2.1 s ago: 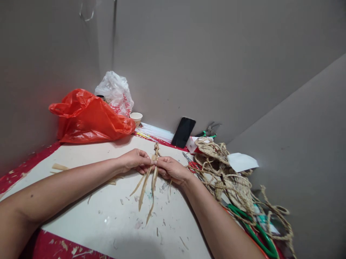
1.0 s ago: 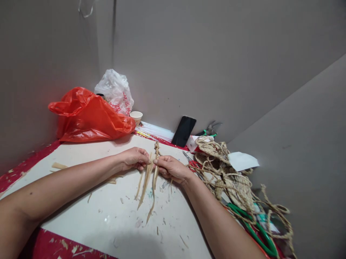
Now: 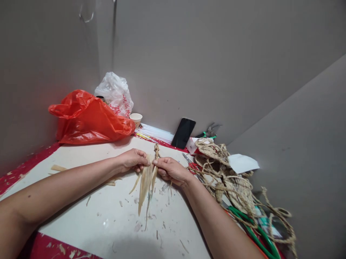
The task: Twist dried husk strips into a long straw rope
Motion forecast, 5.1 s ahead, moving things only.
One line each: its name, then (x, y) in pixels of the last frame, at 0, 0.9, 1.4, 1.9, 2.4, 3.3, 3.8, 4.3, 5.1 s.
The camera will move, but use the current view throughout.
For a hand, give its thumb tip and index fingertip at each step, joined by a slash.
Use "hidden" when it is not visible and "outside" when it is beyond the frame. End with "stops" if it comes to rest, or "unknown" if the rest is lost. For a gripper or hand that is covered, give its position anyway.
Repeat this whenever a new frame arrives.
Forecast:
wide dried husk strip: (145, 183) (150, 167) (110, 162) stops
left hand: (152, 165)/(149, 164) (154, 152)/(147, 151) unknown
right hand: (154, 162)/(160, 170) (151, 164)/(155, 171) (151, 164)/(158, 171) (154, 160)/(159, 168) (155, 159)/(151, 166) (155, 155)/(151, 168) (151, 157)/(159, 168) (152, 154)/(158, 168) (150, 158)/(151, 167)

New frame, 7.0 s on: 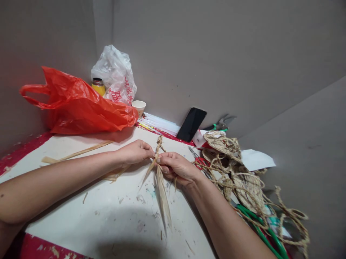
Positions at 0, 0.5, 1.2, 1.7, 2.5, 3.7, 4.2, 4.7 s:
left hand: (158, 156)/(156, 161) (160, 163)/(155, 160) (154, 158)/(149, 164) (154, 161)/(152, 165) (155, 160)/(148, 161) (154, 164)/(151, 170) (151, 171)/(150, 173) (155, 212)/(145, 214)
right hand: (155, 160)/(161, 165) (155, 162)/(161, 167) (154, 163)/(157, 167) (153, 164)/(159, 170) (154, 166)/(154, 176) (154, 159)/(163, 170) (154, 162)/(164, 170) (158, 160)/(158, 165)

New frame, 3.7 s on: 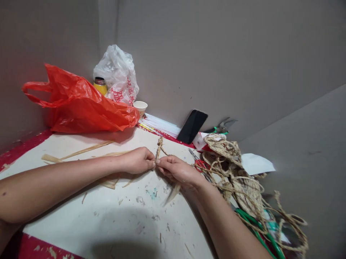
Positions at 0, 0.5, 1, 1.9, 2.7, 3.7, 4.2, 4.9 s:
left hand: (155, 166)/(151, 171) (152, 173)/(150, 175) (155, 214)/(146, 216) (162, 164)/(154, 164) (157, 165)/(154, 168) (161, 163)/(151, 162) (157, 167)/(153, 164) (114, 154)/(111, 152)
right hand: (155, 160)/(163, 171) (155, 163)/(165, 171) (159, 161)/(159, 166) (158, 162)/(163, 169) (161, 168)/(166, 177) (155, 157)/(154, 167) (154, 157)/(161, 167) (158, 160)/(164, 168)

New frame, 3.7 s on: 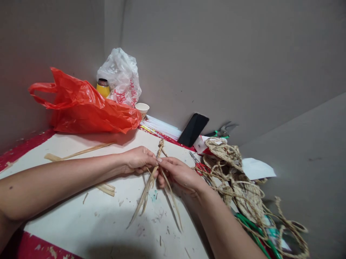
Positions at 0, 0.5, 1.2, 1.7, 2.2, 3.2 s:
long narrow dried husk strip: (89, 150) (89, 150) (89, 149) (89, 148) (121, 163) (146, 192)
left hand: (162, 165)/(153, 164) (159, 169)/(155, 166) (116, 155)/(113, 153) (105, 143)/(103, 143) (143, 158)/(139, 155) (157, 167)/(155, 164)
right hand: (157, 159)/(156, 169) (156, 159)/(163, 170) (160, 162)/(166, 171) stops

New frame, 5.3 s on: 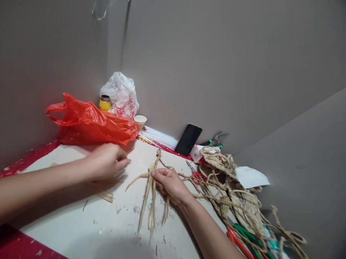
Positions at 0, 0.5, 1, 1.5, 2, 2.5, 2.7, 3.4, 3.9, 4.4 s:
left hand: (138, 165)/(127, 172) (156, 162)/(154, 167) (155, 169)/(154, 174) (156, 174)/(157, 181) (150, 173)/(152, 178) (151, 172)/(149, 177) (149, 170)/(150, 176) (147, 172)/(147, 178) (150, 172)/(148, 176) (148, 178)/(149, 175)
right hand: (150, 171)/(159, 182) (153, 169)/(155, 179) (156, 168)/(154, 177) (156, 167)/(154, 178) (154, 169)/(153, 180) (153, 169)/(157, 182) (153, 169)/(156, 181) (148, 170)/(153, 183) (151, 171)/(154, 178) (149, 173)/(157, 182)

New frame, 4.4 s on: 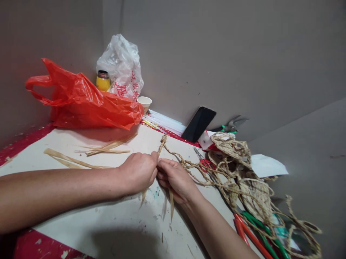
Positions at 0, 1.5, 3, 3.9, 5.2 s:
left hand: (153, 166)/(153, 163) (163, 167)/(157, 172) (167, 162)/(162, 167) (153, 167)/(152, 171) (159, 168)/(160, 176)
right hand: (154, 161)/(164, 171) (162, 170)/(167, 181) (171, 175)/(178, 191) (156, 163)/(163, 174) (159, 167)/(162, 178)

